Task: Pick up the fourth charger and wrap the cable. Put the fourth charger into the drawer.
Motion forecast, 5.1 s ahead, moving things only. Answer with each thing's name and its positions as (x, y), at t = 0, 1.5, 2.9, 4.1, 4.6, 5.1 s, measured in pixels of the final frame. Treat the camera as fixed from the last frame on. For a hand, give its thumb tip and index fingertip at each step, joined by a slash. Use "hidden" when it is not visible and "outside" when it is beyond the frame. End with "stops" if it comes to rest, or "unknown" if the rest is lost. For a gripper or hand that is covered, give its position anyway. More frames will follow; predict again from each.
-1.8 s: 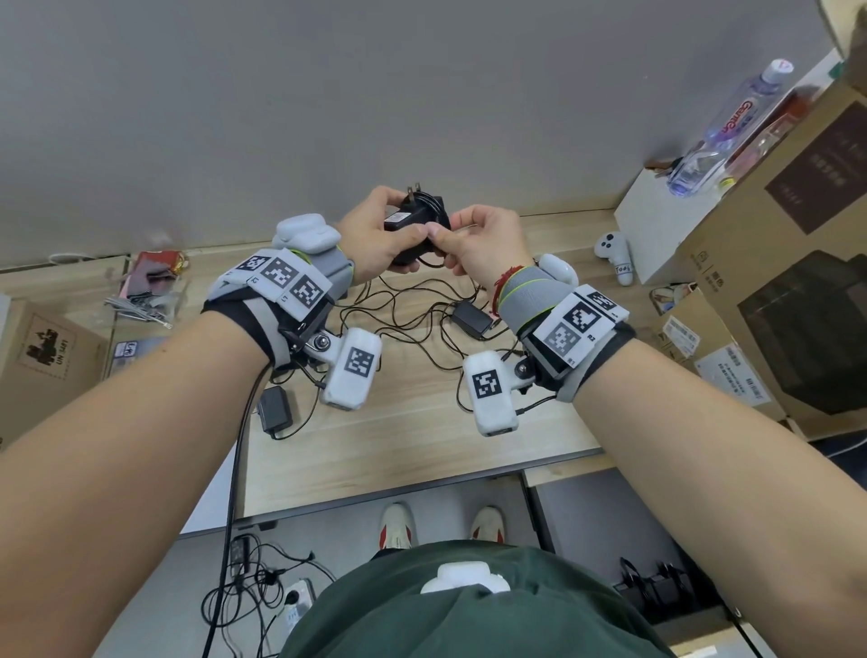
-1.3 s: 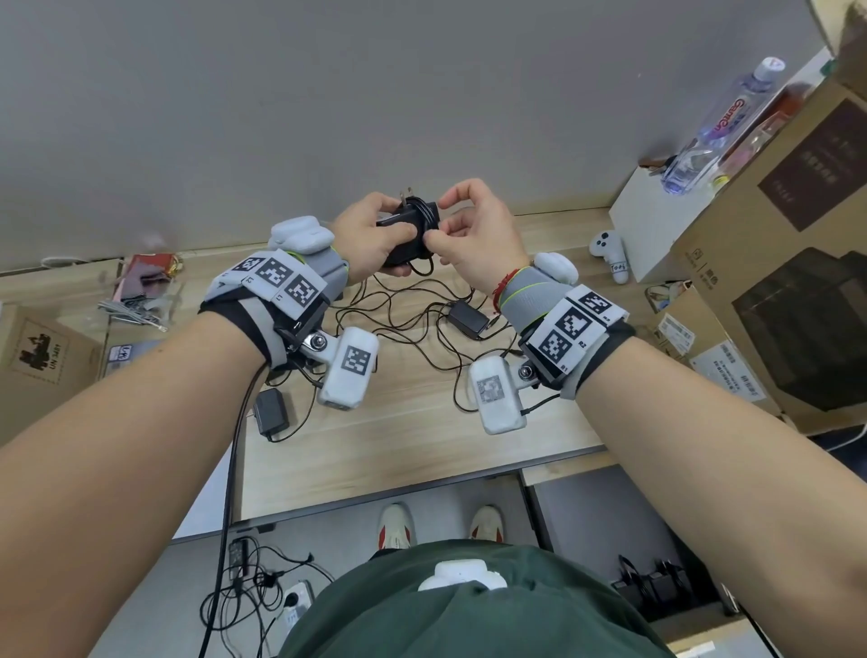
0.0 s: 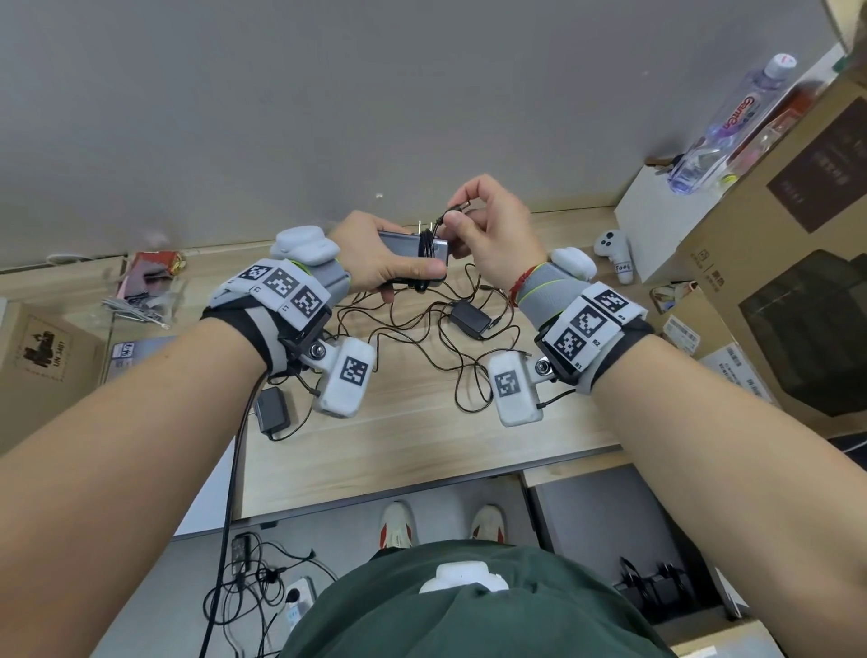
black charger with cable: (417, 254) (472, 304) (608, 557) (583, 557) stops
left hand: (454, 265)/(436, 253) (486, 330)/(477, 300) (573, 556)/(569, 541) (610, 528)/(609, 523) (538, 410)/(536, 413) (359, 369)/(349, 366)
right hand: (451, 215)/(456, 207) (486, 290)/(479, 304) (595, 564)/(605, 548) (616, 523)/(612, 519) (550, 398)/(550, 402) (388, 351)/(391, 361)

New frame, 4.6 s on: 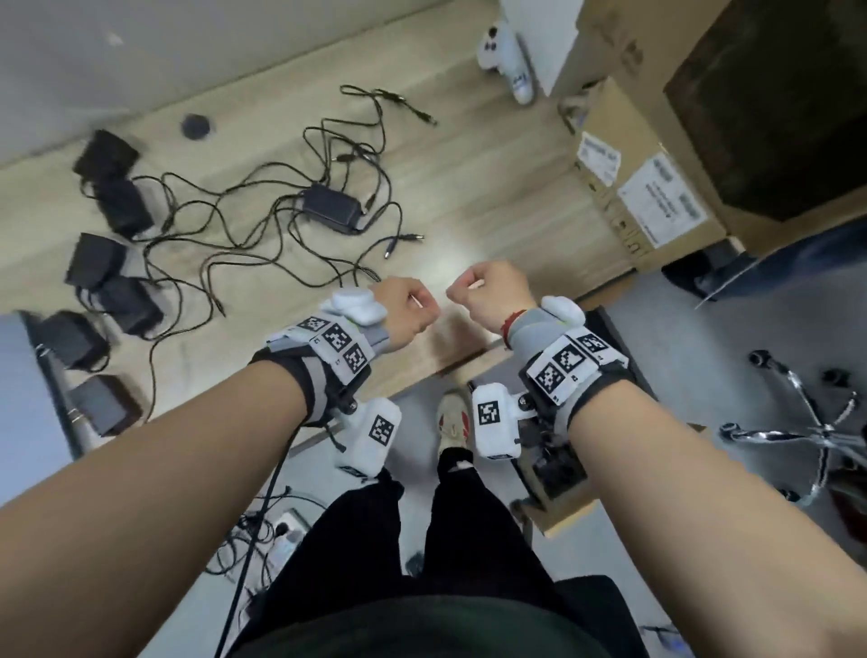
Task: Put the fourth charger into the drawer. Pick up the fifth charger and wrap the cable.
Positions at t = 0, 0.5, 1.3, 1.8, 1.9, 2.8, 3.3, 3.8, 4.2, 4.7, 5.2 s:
black charger with cable: (106, 404) (106, 404) (102, 365) outside outside outside outside outside outside outside outside
left hand: (438, 313)/(434, 319) (185, 327)/(172, 325) (130, 383)/(95, 356) outside outside outside outside outside outside outside outside
right hand: (452, 293)/(454, 297) (210, 292)/(224, 304) (130, 355)/(132, 354) outside/(11, 294) outside outside outside outside outside outside outside

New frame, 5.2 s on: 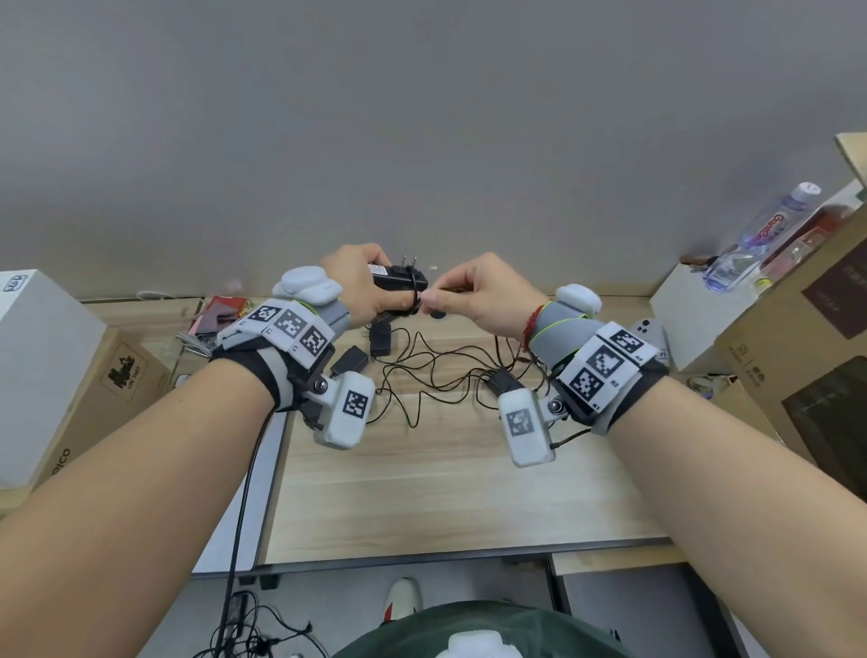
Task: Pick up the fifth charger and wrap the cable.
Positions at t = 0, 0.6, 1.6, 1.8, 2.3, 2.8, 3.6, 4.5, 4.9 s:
black charger with cable: (398, 285) (432, 279) (415, 298) (430, 289) (401, 257) (409, 294) (397, 239) (398, 264) (411, 261)
left hand: (430, 298)/(393, 283) (457, 302)/(423, 280) (441, 322)/(407, 297) (460, 319)/(421, 292) (432, 266)/(392, 256) (436, 316)/(402, 294) (426, 243)/(390, 241) (408, 265)/(394, 247) (410, 264)/(402, 243)
right hand: (421, 294)/(423, 309) (449, 268)/(449, 288) (428, 267)/(437, 269) (439, 260)/(443, 273) (419, 299)/(413, 311) (425, 268)/(433, 271) (417, 289)/(409, 308) (423, 267)/(417, 257) (417, 280)/(438, 267)

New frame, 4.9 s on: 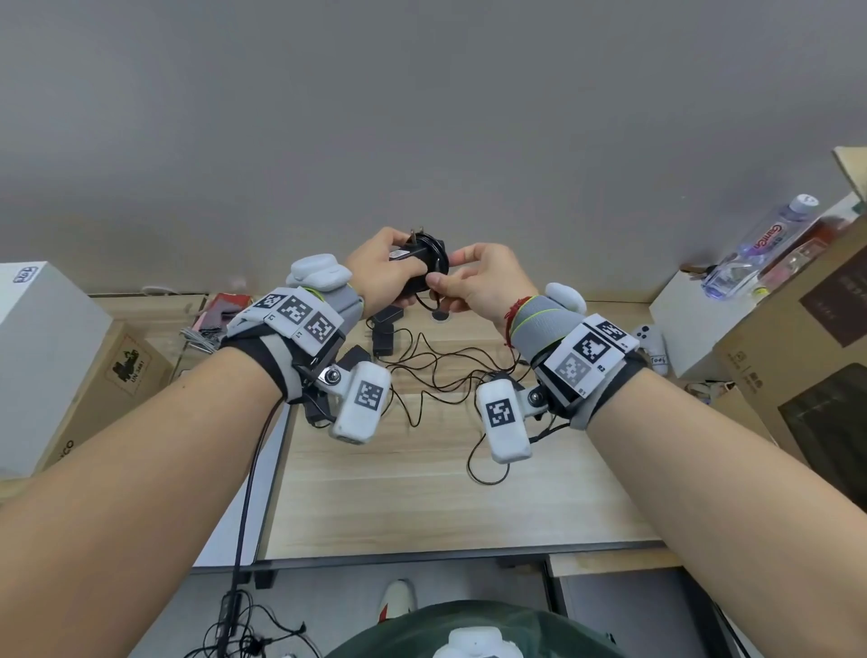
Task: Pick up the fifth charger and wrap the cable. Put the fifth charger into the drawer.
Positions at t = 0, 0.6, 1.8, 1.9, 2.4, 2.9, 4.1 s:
black charger with cable: (420, 261) (425, 270) (430, 317) (431, 320) (473, 340) (559, 457) outside
left hand: (420, 263)/(412, 242) (423, 269)/(427, 265) (458, 342)/(439, 329) (457, 345)/(439, 332) (498, 367)/(475, 330) (540, 454)/(547, 435) outside/(599, 650)
right hand: (426, 279)/(446, 266) (443, 262)/(450, 253) (448, 275)/(449, 277) (447, 283)/(449, 290) (485, 311)/(468, 335) (560, 438)/(556, 448) (661, 657)/(668, 644)

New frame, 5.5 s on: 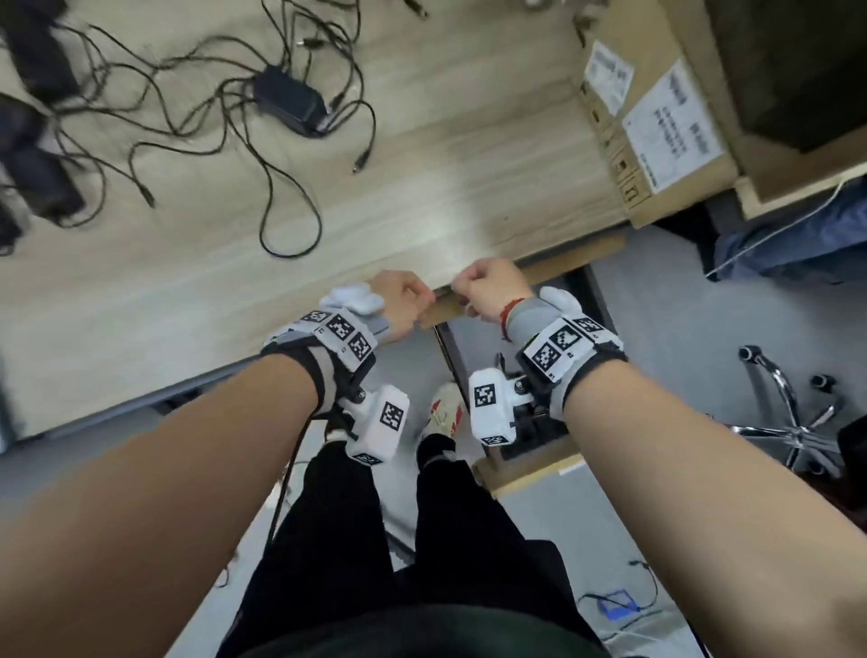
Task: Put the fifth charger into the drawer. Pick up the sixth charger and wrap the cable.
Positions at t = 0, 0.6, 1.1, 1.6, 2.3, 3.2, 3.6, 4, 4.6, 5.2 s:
black charger with cable: (45, 183) (45, 183) (42, 178) (92, 223) outside outside outside outside outside hidden
left hand: (428, 299)/(434, 307) (131, 202)/(83, 186) (70, 216)/(40, 164) (81, 238)/(77, 221) outside unknown
right hand: (455, 291)/(453, 296) (180, 173)/(178, 183) (97, 198)/(84, 192) (99, 244)/(127, 210) outside/(18, 150) outside outside outside outside outside

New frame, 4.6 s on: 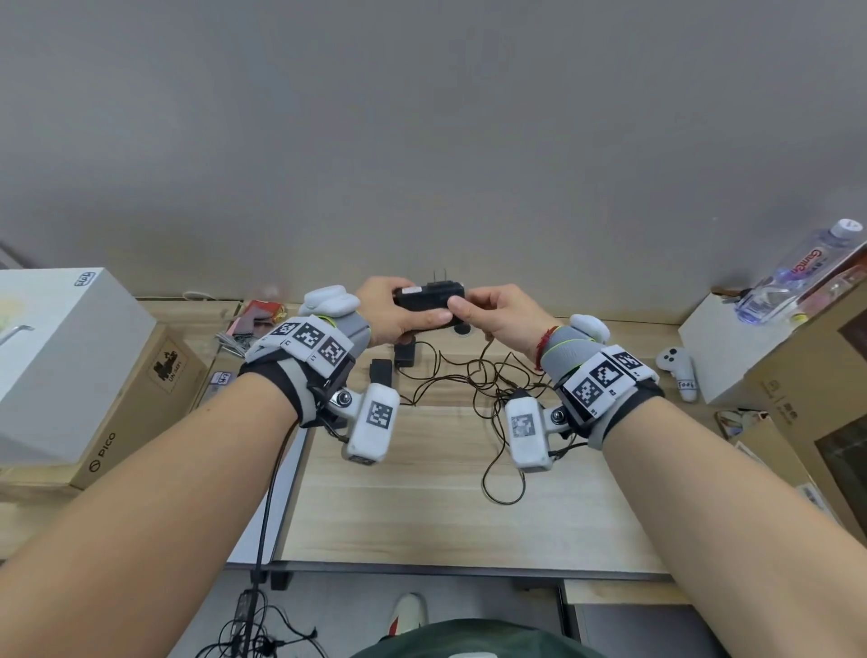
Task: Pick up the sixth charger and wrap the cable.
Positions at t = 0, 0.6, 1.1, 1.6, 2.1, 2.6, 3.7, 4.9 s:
black charger with cable: (429, 298) (397, 280) (414, 319) (430, 320) (438, 290) (401, 271) (439, 271) (432, 287)
left hand: (451, 315)/(429, 312) (421, 280)/(400, 270) (433, 332)/(419, 310) (443, 334)/(434, 312) (454, 299)/(445, 283) (420, 274)/(403, 263) (458, 281)/(442, 267) (449, 303)/(436, 282)
right hand: (448, 298)/(450, 320) (443, 312)/(440, 333) (439, 295)/(455, 300) (448, 272)/(463, 277) (457, 279)/(456, 300) (425, 309)/(419, 320) (448, 294)/(442, 307) (444, 281)/(441, 295)

